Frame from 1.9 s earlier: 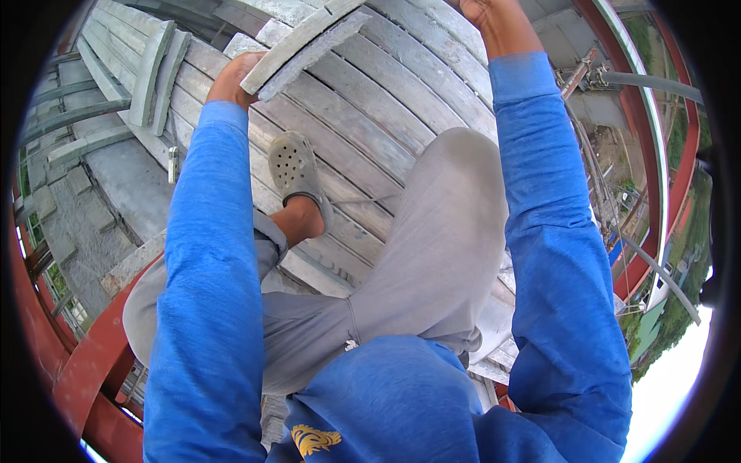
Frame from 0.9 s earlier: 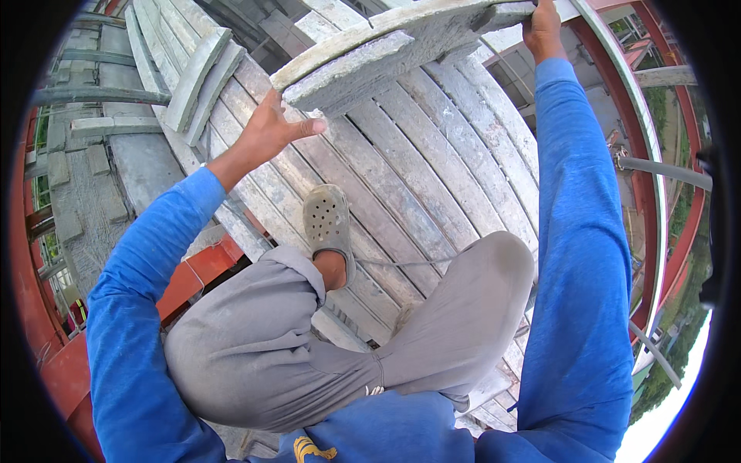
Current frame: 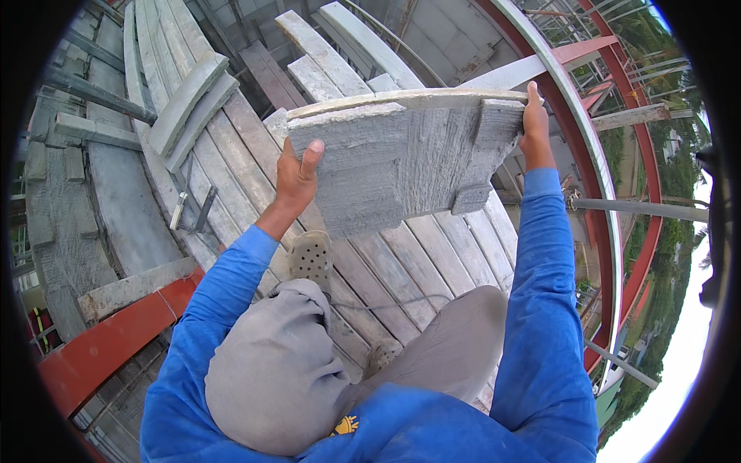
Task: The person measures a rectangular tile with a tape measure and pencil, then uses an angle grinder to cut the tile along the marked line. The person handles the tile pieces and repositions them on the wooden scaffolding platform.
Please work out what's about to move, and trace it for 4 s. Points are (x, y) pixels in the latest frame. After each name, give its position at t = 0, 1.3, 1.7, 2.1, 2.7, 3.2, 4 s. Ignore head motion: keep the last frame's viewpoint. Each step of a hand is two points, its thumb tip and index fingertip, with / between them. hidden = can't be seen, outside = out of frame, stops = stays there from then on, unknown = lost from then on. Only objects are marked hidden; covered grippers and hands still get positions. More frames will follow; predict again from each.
gray textured stone tile: (408, 156) (423, 203) (426, 203) (428, 197) (424, 181) (413, 167) (412, 161)
left hand: (322, 144)/(311, 130) (359, 153)/(341, 167) (364, 144)/(341, 162) (360, 157)/(330, 169) (362, 269)/(365, 227) (368, 274)/(374, 236) (354, 280)/(369, 240)
right hand: (533, 83)/(523, 99) (472, 183)/(485, 185) (450, 218)/(467, 215) (451, 219)/(476, 210) (455, 232)/(488, 208) (463, 234)/(492, 210) (464, 239)/(492, 214)

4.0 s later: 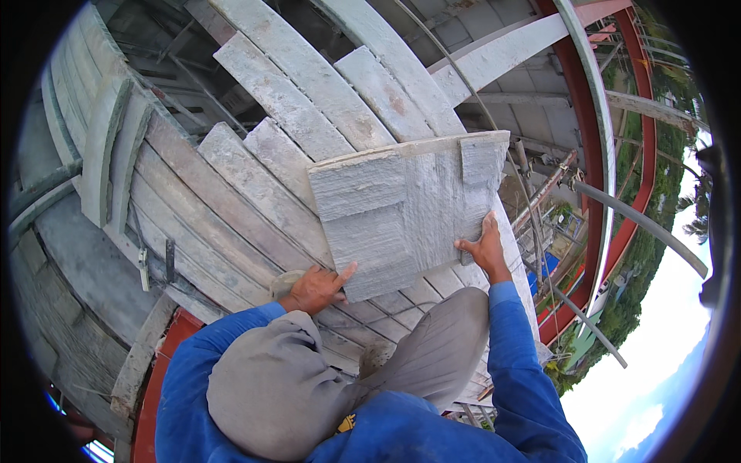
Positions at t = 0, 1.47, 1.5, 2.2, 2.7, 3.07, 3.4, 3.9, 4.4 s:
corded angle grinder: hidden (501, 305) (504, 305) (405, 265) (385, 247) (375, 204) (368, 190) (367, 185) (370, 193)
left hand: (343, 302)/(355, 263) (317, 268)/(310, 248) (323, 266)/(316, 246) (379, 213)/(413, 223) (363, 201)/(382, 213) (376, 196)/(372, 192) (373, 192)/(365, 184) (371, 184)/(365, 183) (376, 193)/(368, 194)
right hand: (458, 244)/(492, 213) (478, 317)/(480, 321) (483, 315)/(485, 318) (385, 299)/(401, 279) (369, 276)/(390, 261) (362, 242)/(384, 225) (356, 232)/(376, 217) stops

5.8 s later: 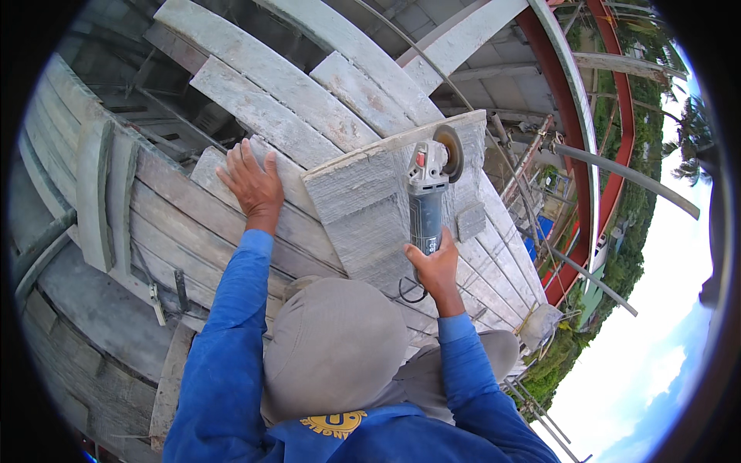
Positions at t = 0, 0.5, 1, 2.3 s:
corded angle grinder: (427, 199) (361, 177) (355, 170) (355, 173)
left hand: (273, 153)/(244, 140) (362, 197)/(348, 189) (370, 194)/(356, 181) (369, 191)/(358, 186)
right hand: (408, 245)/(425, 232) (362, 233)/(382, 215) (351, 223)/(373, 203) (354, 224)/(368, 207)

